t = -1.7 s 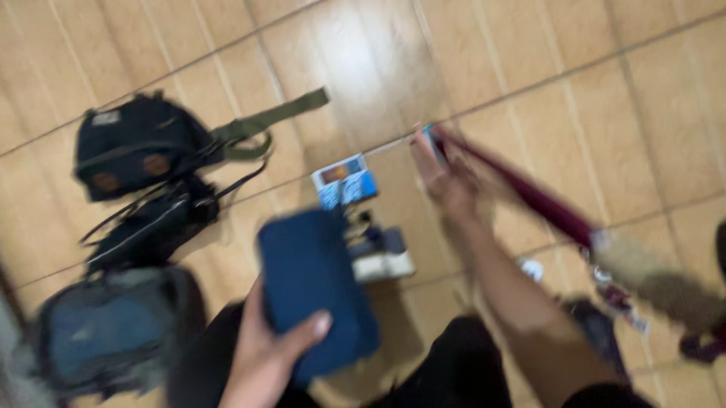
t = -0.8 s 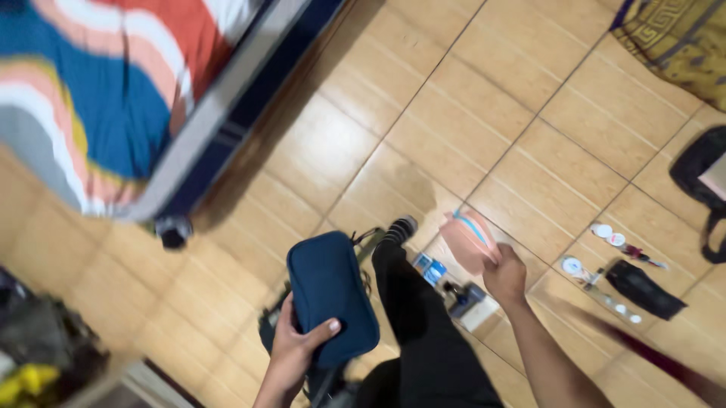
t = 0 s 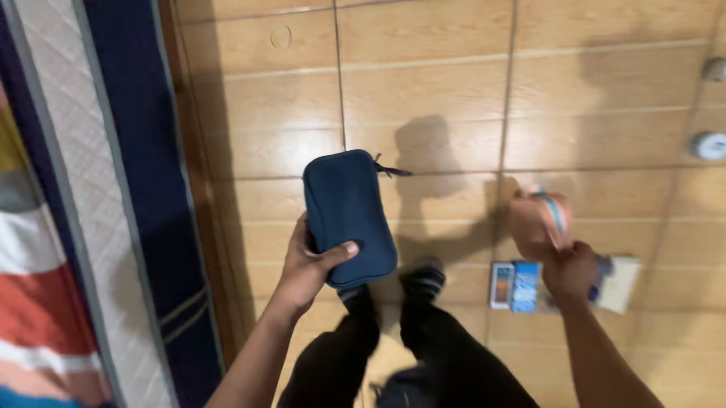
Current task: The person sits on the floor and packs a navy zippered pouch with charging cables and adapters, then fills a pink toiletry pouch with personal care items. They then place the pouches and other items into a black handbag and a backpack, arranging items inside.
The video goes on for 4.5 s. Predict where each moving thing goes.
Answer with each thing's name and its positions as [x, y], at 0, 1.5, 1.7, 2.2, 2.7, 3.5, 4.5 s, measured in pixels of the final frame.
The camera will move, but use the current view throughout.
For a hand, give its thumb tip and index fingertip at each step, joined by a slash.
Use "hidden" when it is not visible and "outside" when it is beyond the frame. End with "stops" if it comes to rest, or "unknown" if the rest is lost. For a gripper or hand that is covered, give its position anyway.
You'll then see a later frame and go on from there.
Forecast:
navy zippered pouch: [348, 218] [350, 170] [346, 154] [371, 157] [317, 345] [330, 384] [324, 350]
pink toiletry pouch: [541, 223] hidden hidden [556, 324] stops
left hand: [350, 237]/[317, 201] [346, 196]/[322, 162] [341, 183]/[319, 144] [362, 174]/[351, 143] [318, 395]/[316, 278] outside/[324, 350] [319, 325]/[324, 273]
right hand: [544, 239]/[561, 244] [426, 157]/[446, 128] [416, 158]/[440, 133] [382, 168]/[404, 153] [390, 340]/[366, 290] [364, 348]/[365, 344] outside

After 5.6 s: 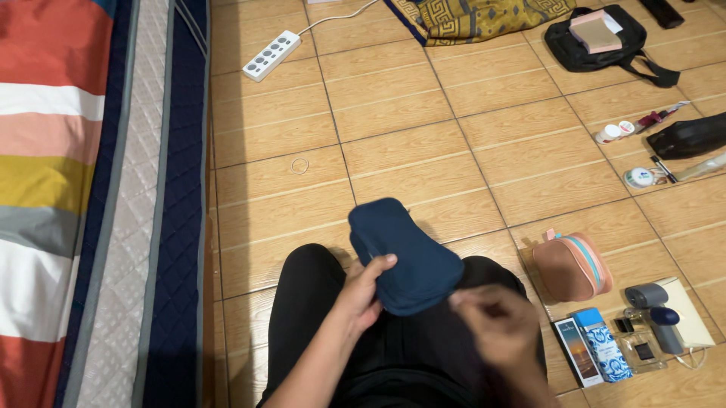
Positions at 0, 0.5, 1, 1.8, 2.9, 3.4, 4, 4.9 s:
navy zippered pouch: [403, 256] [393, 256] [392, 209] [402, 219] [391, 208] [390, 207] [391, 214] [375, 211]
dark wristwatch with orange dial: hidden hidden hidden [402, 216] [480, 199] [493, 214] [491, 204] [491, 204]
left hand: [392, 260]/[396, 248] [390, 264]/[392, 248] [396, 218]/[395, 218] [375, 219]/[364, 221] [401, 234]/[397, 217] [399, 235]/[396, 220] [371, 218]/[349, 217] [365, 211]/[354, 220]
right hand: [458, 299]/[462, 296] [439, 297]/[448, 257] [389, 242]/[416, 213] [444, 233]/[445, 228] [473, 207]/[497, 187] [483, 226]/[523, 200] [424, 226]/[431, 220] [375, 254]/[371, 232]

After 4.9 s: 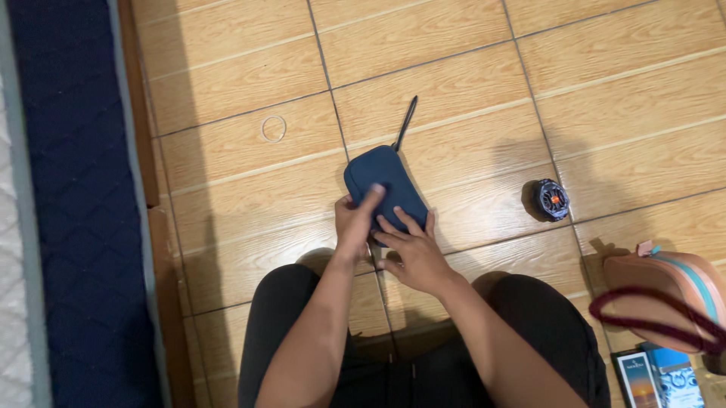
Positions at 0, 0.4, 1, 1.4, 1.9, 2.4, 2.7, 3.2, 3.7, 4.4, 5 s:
navy zippered pouch: [383, 193] [397, 212] [394, 253] [402, 262] [375, 326] outside outside outside outside [434, 379] [390, 374]
left hand: [370, 190]/[356, 195] [381, 201]/[374, 197] [359, 259]/[415, 232] [408, 287]/[366, 206] [325, 302]/[366, 231] [380, 393]/[402, 289] outside/[353, 282] outside outside [326, 353]/[326, 289] [333, 372]/[345, 269]
right hand: [379, 260]/[376, 232] [438, 247]/[437, 217] [457, 317]/[464, 323] [458, 341]/[476, 353] outside outside outside outside [468, 364]/[458, 352] outside/[424, 333] [420, 404]/[418, 318]

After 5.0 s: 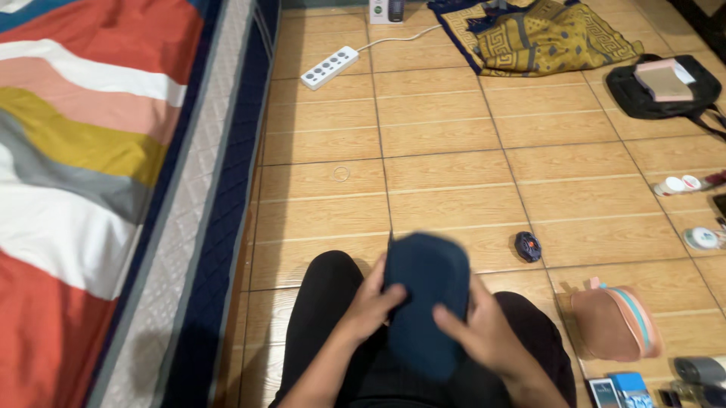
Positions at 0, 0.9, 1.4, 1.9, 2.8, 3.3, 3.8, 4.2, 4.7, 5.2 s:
navy zippered pouch: [425, 304] [410, 380] [403, 379] [395, 309] [426, 295] [440, 277] [439, 258] [449, 254] [445, 258] [434, 264]
left hand: [394, 290]/[397, 255] [403, 331]/[412, 341] [397, 341]/[393, 303] [371, 254]/[370, 258] [399, 269]/[440, 262] [449, 272]/[435, 252] [444, 250]/[447, 245] [421, 246]/[419, 243] [410, 253]/[400, 240] [408, 257]/[390, 237]
right hand: [445, 304]/[444, 264] [442, 354]/[442, 350] [425, 366]/[424, 353] [429, 386]/[425, 368] [468, 362]/[473, 357] [439, 292]/[453, 263] [444, 260]/[454, 239] [492, 249]/[491, 246] [490, 256]/[488, 248] [461, 247]/[469, 243]

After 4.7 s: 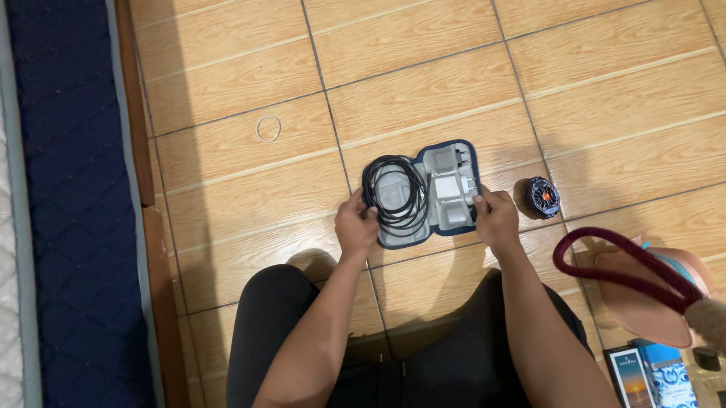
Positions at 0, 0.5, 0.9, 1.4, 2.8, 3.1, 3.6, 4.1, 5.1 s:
navy zippered pouch: [422, 194] [407, 212] [405, 210] [399, 216] [403, 210] stops
thin black cable: hidden hidden [386, 221] [395, 206] [449, 286] [400, 304] [389, 317] [480, 225] [502, 168]
left hand: [374, 210]/[360, 192] [371, 222]/[343, 197] [368, 205]/[355, 183] [371, 203]/[364, 185] [323, 273]/[348, 308] [399, 250]/[417, 268] [387, 249]/[416, 271] [436, 204]/[475, 201] [496, 151]/[482, 122]
right hand: [478, 198]/[475, 185] [440, 206]/[451, 196] [398, 214]/[403, 216] [434, 201]/[441, 200] [468, 288]/[441, 269] [415, 349]/[405, 321] [404, 396]/[402, 374] [535, 244]/[487, 225] [529, 179]/[543, 168]

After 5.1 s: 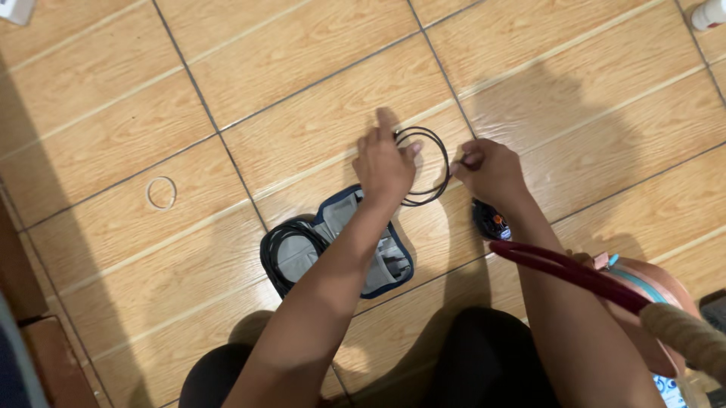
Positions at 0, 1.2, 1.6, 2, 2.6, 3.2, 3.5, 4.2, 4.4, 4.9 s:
navy zippered pouch: [337, 245] [294, 307] [249, 369] stops
thin black cable: [421, 165] [413, 232] [436, 227] stops
thick coiled black cable: [295, 254] [295, 254] [267, 316] [267, 304] [235, 309] [309, 334] [364, 293] [379, 270] [382, 265] [365, 263]
left hand: [409, 150]/[385, 123] [353, 297]/[323, 245] [256, 335]/[242, 318] [261, 315]/[245, 313] [217, 335]/[187, 318] [248, 336]/[283, 336] [306, 288]/[337, 280] [348, 274]/[327, 249] [356, 268]/[345, 248] [338, 289]/[315, 279]
right hand: [451, 169]/[464, 152] [435, 219]/[433, 207] [320, 331]/[318, 317] [271, 311]/[299, 287] [250, 301]/[254, 296] [337, 336]/[319, 310] [387, 296]/[373, 274] [398, 253]/[397, 249] [393, 252]/[394, 241] [393, 269]/[404, 253]

